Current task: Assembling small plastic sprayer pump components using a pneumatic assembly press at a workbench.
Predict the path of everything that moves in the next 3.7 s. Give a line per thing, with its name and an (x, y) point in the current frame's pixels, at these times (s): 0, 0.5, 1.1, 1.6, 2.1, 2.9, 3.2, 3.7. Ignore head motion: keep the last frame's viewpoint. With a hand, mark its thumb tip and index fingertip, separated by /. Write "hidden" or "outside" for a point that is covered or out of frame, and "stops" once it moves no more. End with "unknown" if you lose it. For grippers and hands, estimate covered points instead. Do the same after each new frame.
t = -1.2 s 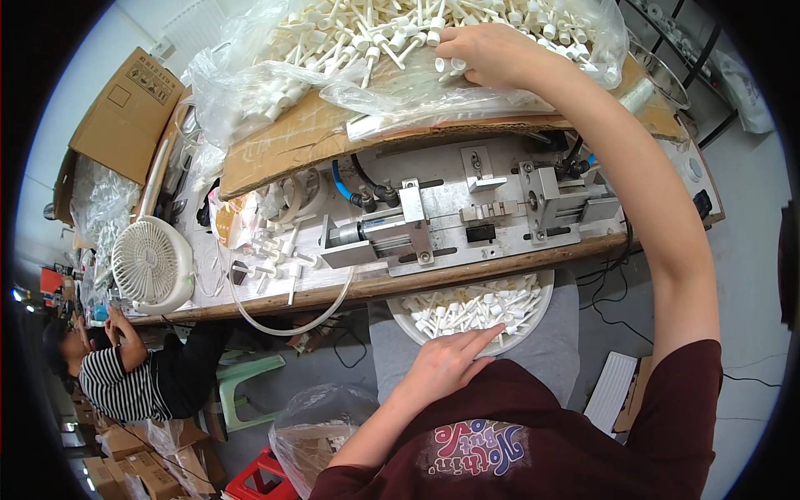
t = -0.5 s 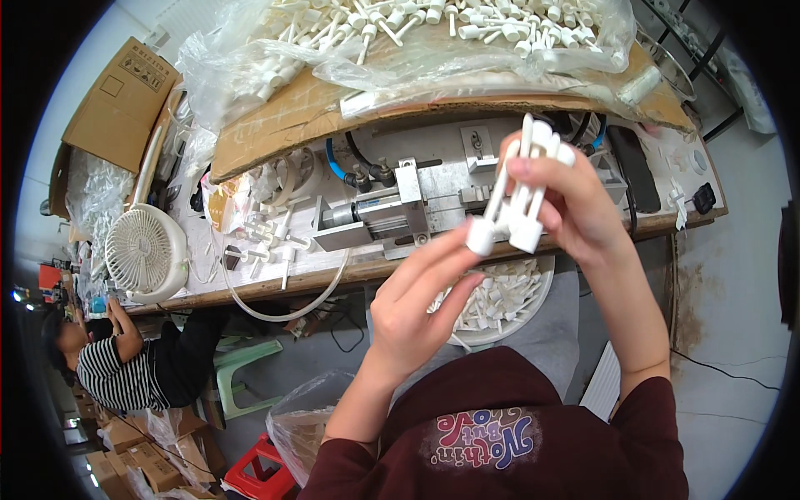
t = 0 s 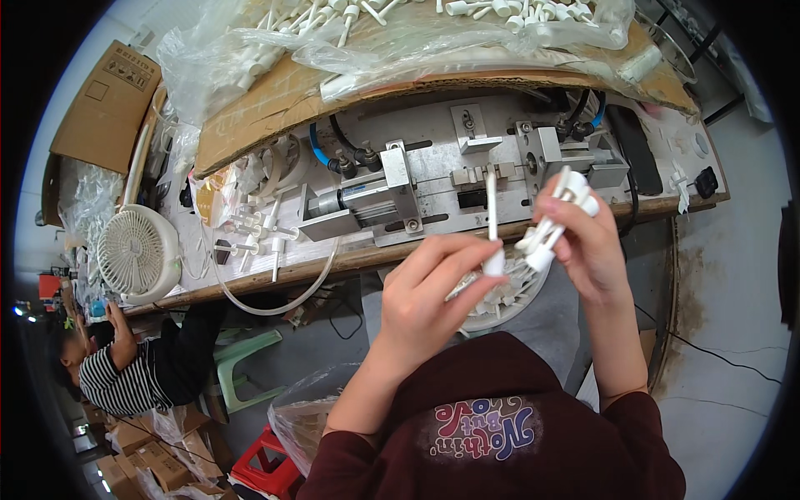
bunch of white plastic pump stems: (556, 219) (555, 242) (552, 248) (563, 233) (544, 237) (577, 235) (566, 232) (582, 214)
white plastic pump stem: (494, 231) (469, 172) (473, 207) hidden hidden hidden hidden hidden
white plastic pump stem: hidden hidden (517, 234) (470, 170) (475, 196) hidden hidden hidden
white plastic pump stem: hidden hidden hidden hidden (533, 258) (470, 170) (472, 202) hidden
white plastic pump stem: hidden hidden hidden hidden hidden (535, 256) (537, 253) (469, 170)
left hand: (495, 274)/(491, 243) (485, 228)/(482, 207) (506, 284)/(510, 252) (483, 230)/(483, 205) (524, 292)/(527, 243) (476, 232)/(481, 207) (516, 300)/(530, 272) (481, 231)/(484, 207)
right hand: (550, 201)/(541, 196) (552, 224)/(545, 222) (548, 223)/(528, 215) (549, 237)/(549, 218) (535, 262)/(537, 227) (556, 232)/(568, 198) (552, 225)/(549, 202) (613, 226)/(581, 179)

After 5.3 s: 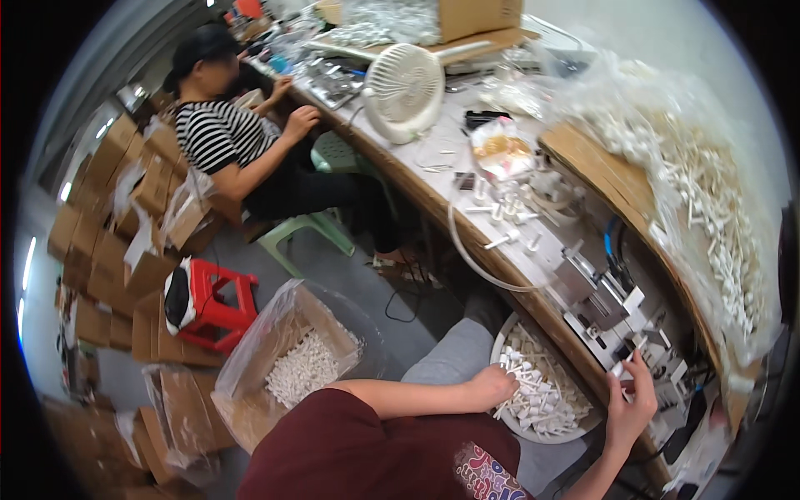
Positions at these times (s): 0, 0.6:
handful of white plastic pump parts: (519, 375) (534, 382)
right hand: (612, 381)/(624, 372) (539, 412)/(550, 401)

